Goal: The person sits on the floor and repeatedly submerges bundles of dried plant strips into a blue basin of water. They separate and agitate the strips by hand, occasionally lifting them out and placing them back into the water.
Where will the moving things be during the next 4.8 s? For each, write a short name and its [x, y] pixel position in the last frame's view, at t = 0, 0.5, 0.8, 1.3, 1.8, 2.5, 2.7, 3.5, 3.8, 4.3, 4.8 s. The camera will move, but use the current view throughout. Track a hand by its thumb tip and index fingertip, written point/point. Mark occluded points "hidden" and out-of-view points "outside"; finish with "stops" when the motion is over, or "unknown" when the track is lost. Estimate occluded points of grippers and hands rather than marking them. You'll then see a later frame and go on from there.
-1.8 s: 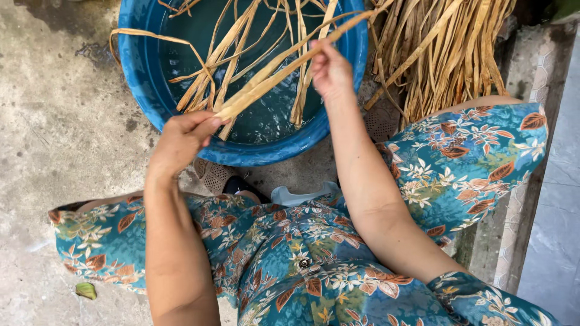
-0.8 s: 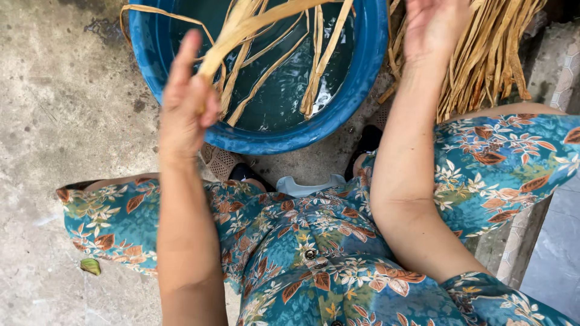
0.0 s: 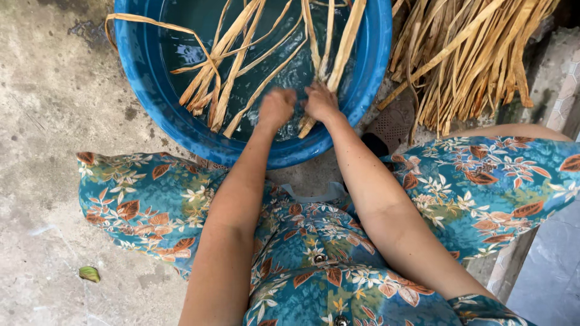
wide dried plant strip: [346, 43] [347, 57] [347, 57] [347, 57] [347, 57] [347, 57] [347, 57] [347, 57] [347, 57] [347, 57] hidden
long dried plant strip: [267, 80] [303, 55] [304, 39] [310, 61] [329, 35] [334, 65] [312, 28] [314, 51] [302, 85] [355, 80] [330, 55]
left hand: [295, 96]/[296, 86] [280, 94]/[271, 90] [307, 105]/[302, 105] [173, 122]/[186, 123] [258, 127]/[260, 125] [260, 127]/[269, 128] [249, 104]/[254, 124] [251, 152]/[258, 149] [269, 144]/[274, 145] [297, 127]/[292, 134] [265, 99]/[255, 82]
right hand: [298, 101]/[302, 84] [304, 80]/[307, 77] [300, 64]/[291, 63] [411, 19]/[386, 15] [296, 47]/[284, 51] [333, 31]/[320, 37] [258, 82]/[252, 89] [289, 63]/[282, 66] [290, 44]/[292, 54] [394, 8]/[381, 5] [337, 46]/[368, 19]

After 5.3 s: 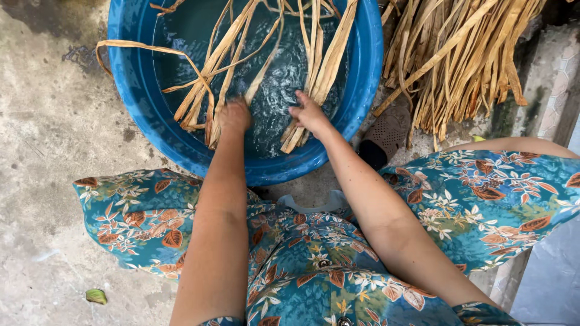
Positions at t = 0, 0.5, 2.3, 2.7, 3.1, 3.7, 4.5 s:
dried plant strip: [267, 62] [304, 58] [255, 53] [306, 76] [312, 79] [322, 78] hidden
thin dried plant strip: hidden [221, 87] [221, 87] [221, 87] [221, 87] [221, 87] [275, 75]
left hand: [244, 102]/[238, 97] [304, 101]/[299, 94] [234, 105]/[238, 89] [271, 120]/[273, 123] [280, 124]/[277, 131] [254, 126]/[246, 116] [247, 88]/[245, 84]
right hand: [288, 108]/[295, 89] [293, 71]/[288, 74] outside/[363, 6] [300, 59]/[294, 64] [311, 60]/[306, 64] [303, 90]/[317, 80] [277, 133]/[283, 115]

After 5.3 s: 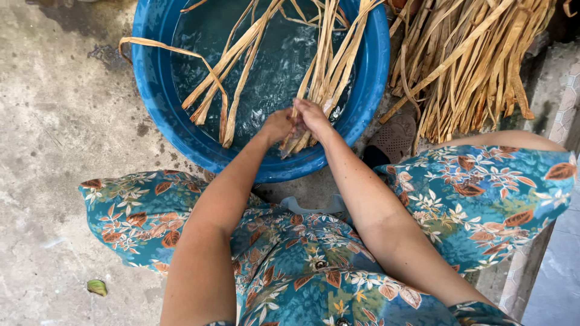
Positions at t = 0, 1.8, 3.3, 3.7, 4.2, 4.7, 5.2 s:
thin dried plant strip: [310, 72] [326, 69] hidden hidden hidden hidden hidden
flat dried plant strip: [245, 72] [245, 72] [299, 92] [294, 66] [283, 59] [325, 71] [351, 79]
bent brown-tipped plant strip: [195, 55] [195, 55] [195, 55] [195, 55] [195, 55] [195, 55] [223, 78]
left hand: [297, 118]/[297, 118] [281, 112]/[278, 100] [234, 143]/[236, 148] [262, 132]/[268, 133] [184, 126]/[196, 126] [269, 123]/[261, 111] [288, 120]/[280, 114]
right hand: [292, 99]/[288, 103] outside [370, 16]/[356, 17] [289, 53]/[273, 54] unknown

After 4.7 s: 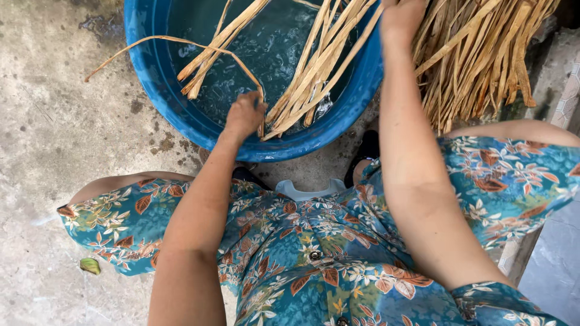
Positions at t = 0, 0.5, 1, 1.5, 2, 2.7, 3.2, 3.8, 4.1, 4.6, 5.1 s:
flat dried plant strip: [326, 49] [351, 60] [351, 60] hidden hidden hidden hidden hidden hidden hidden hidden
bent brown-tipped plant strip: [199, 45] [219, 47] [311, 50] [306, 67] [259, 63] [327, 57] hidden hidden hidden hidden hidden
pale dried plant strip: [227, 33] [227, 33] [227, 33] [227, 33] [227, 33] [227, 33] [227, 33] [258, 40] [254, 25] [276, 39] [290, 41]
narrow dried plant strip: hidden hidden hidden hidden hidden hidden hidden [243, 12] [246, 14] [261, 42] [250, 72]
left hand: [266, 106]/[259, 94] [286, 104]/[278, 97] [286, 93]/[288, 95] [218, 94]/[226, 101] [267, 116]/[275, 97] [291, 109]/[284, 94] [296, 124]/[299, 106] [243, 97]/[236, 92] [242, 65]/[240, 66] [248, 86]/[242, 80] [265, 85]/[261, 97]

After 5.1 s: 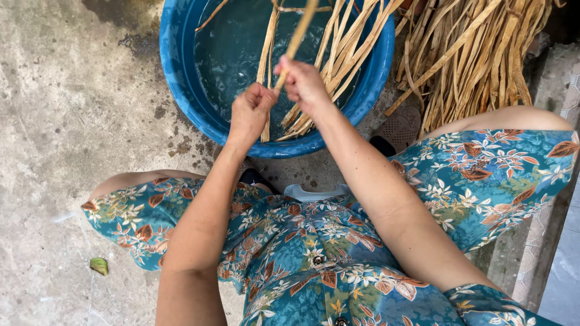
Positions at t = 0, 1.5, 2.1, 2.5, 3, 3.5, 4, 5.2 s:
pale dried plant strip: [297, 38] [257, 35] [296, 37] [290, 37] [282, 37] [286, 38] [325, 63] hidden
left hand: [276, 91]/[271, 102] [217, 104]/[223, 91] [279, 91]/[277, 88] [279, 90]/[278, 90] [271, 78]/[269, 82] [280, 84]/[277, 90] [299, 112]/[295, 112] [278, 99]/[274, 97]

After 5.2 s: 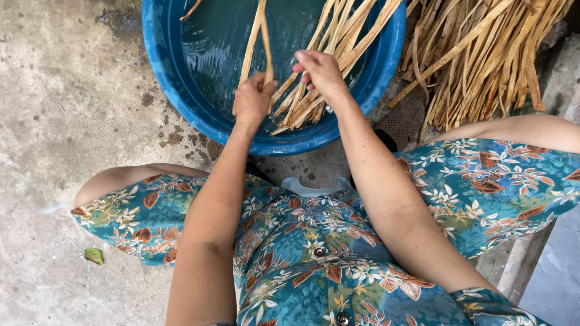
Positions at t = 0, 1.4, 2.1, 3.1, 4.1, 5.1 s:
narrow dried plant strip: [266, 41] [326, 62] [321, 63] hidden hidden hidden
golden dried plant strip: [252, 41] [252, 41] [252, 41] [280, 38] [289, 59] [288, 55]
left hand: [276, 86]/[271, 82] [220, 103]/[233, 103] [268, 79]/[266, 76] [280, 82]/[278, 68] [241, 107]/[245, 118] [230, 104]/[237, 111]
right hand: [300, 58]/[297, 57] [412, 9]/[390, 4] [315, 40]/[323, 19] [278, 50]/[278, 52] [299, 34]/[289, 44] [267, 59]/[260, 73]

